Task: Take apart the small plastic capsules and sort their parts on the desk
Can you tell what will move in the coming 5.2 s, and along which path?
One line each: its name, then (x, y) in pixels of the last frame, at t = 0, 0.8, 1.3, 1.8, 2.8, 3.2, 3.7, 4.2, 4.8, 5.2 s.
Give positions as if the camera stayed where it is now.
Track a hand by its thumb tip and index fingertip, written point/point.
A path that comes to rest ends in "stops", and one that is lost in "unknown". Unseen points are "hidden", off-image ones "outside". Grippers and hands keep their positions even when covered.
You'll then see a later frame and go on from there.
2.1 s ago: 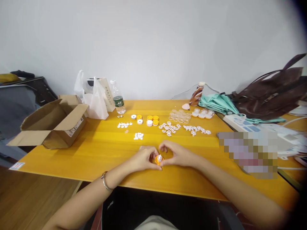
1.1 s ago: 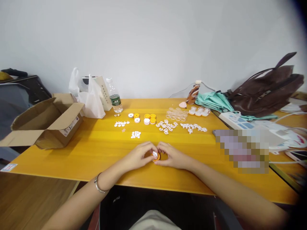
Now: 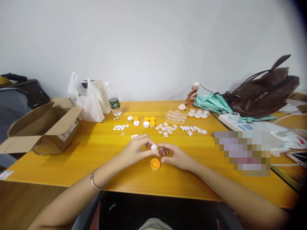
small white slotted piece: (154, 148) (158, 152) (157, 151) (159, 154) (157, 148) (159, 147) (167, 132) hidden hidden hidden
small white slotted piece: hidden hidden hidden hidden hidden (154, 144) (152, 140) (157, 148) (159, 153) (157, 154)
left hand: (158, 155)/(155, 150) (158, 158)/(161, 149) (157, 157)/(158, 151) (157, 157)/(156, 156) (158, 152)/(158, 145) (154, 149)/(155, 145) (152, 143)/(155, 137) (157, 150)/(155, 140) (159, 152)/(157, 157) (158, 152)/(156, 157)
right hand: (159, 162)/(154, 152) (160, 154)/(157, 153) (160, 153)/(159, 155) (159, 153)/(154, 153) (159, 149)/(160, 147) (159, 145)/(163, 146) (169, 131)/(169, 131) (160, 149)/(155, 144) (157, 158)/(158, 153) (156, 158)/(156, 153)

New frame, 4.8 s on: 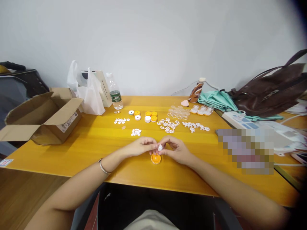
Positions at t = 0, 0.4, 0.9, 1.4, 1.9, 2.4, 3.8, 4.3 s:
small white slotted piece: (160, 148) (158, 148) (159, 146) (158, 143) (157, 141) (169, 125) hidden hidden
small white plastic insert: hidden hidden hidden hidden (156, 141) (154, 136) (202, 126) (200, 130)
left hand: (161, 147)/(159, 151) (160, 146)/(157, 152) (158, 143)/(157, 149) (157, 142)/(157, 148) (152, 139)/(153, 144) (152, 136)/(151, 141) (157, 139)/(156, 147) (156, 136)/(156, 148)
right hand: (159, 153)/(160, 147) (157, 152)/(158, 147) (160, 143)/(161, 145) (159, 142)/(159, 140) (160, 143)/(161, 143) (171, 125)/(172, 126) (196, 123)/(200, 127) (196, 130)/(202, 134)

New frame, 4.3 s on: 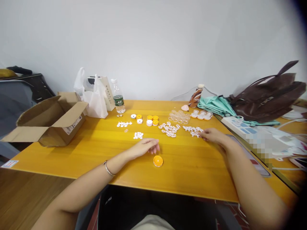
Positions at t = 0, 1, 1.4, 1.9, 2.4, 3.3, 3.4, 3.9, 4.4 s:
orange plastic disc: (158, 161) (159, 159) (158, 149) (149, 114) stops
left hand: (158, 140)/(158, 151) (160, 168)/(159, 156) (159, 153)/(159, 146) (148, 117)/(148, 111) (150, 118)/(150, 114) (160, 160)/(157, 157) (160, 160)/(157, 157) (156, 158)/(156, 158) (139, 138)/(139, 141)
right hand: (196, 134)/(203, 139) (160, 168)/(160, 154) (160, 164)/(159, 153) (161, 165)/(160, 155) (161, 165)/(161, 155) (159, 165)/(162, 154) (159, 165)/(162, 155) (159, 161)/(163, 154) (160, 161)/(163, 154)

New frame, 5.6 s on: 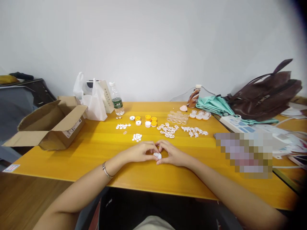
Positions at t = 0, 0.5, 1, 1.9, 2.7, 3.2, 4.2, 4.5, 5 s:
left hand: (158, 160)/(159, 156) (160, 158)/(160, 157) (161, 156)/(158, 156) (134, 140)/(133, 142) (156, 154)/(153, 154) (157, 155)/(154, 155) (156, 155)/(155, 155) (156, 155)/(155, 155) (157, 154)/(156, 152)

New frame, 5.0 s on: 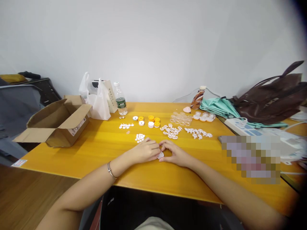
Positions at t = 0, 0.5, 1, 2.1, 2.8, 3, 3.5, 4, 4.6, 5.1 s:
white plastic disc: (161, 155) (159, 154) (158, 153) (158, 151) (136, 122) stops
left hand: (160, 155)/(159, 153) (138, 132)/(136, 134) (128, 131)/(127, 133) (158, 158)/(159, 149) (137, 124)/(137, 121) (138, 124)/(136, 123) (138, 124)/(137, 125) (133, 125)/(134, 126) (160, 152)/(163, 149) (136, 126)/(136, 128)
right hand: (160, 160)/(163, 154) (160, 160)/(160, 154) (160, 158)/(157, 152) (163, 162)/(160, 146) (164, 163)/(159, 146) (164, 162)/(159, 147) (164, 162)/(159, 147) (164, 161)/(159, 147) stops

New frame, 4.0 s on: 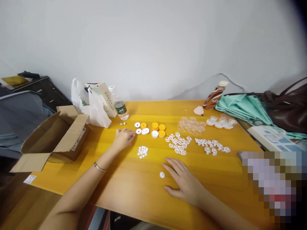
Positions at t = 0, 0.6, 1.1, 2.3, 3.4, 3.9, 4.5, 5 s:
small white round button: (162, 175) (162, 175) hidden (123, 135) stops
clear capsule with white insert: (228, 126) (228, 126) (228, 126) hidden (163, 170) stops
left hand: (134, 135)/(136, 135) (164, 178)/(168, 174) (137, 143)/(137, 144) (123, 140)/(122, 141) (163, 185)/(161, 168) (164, 177)/(160, 169) stops

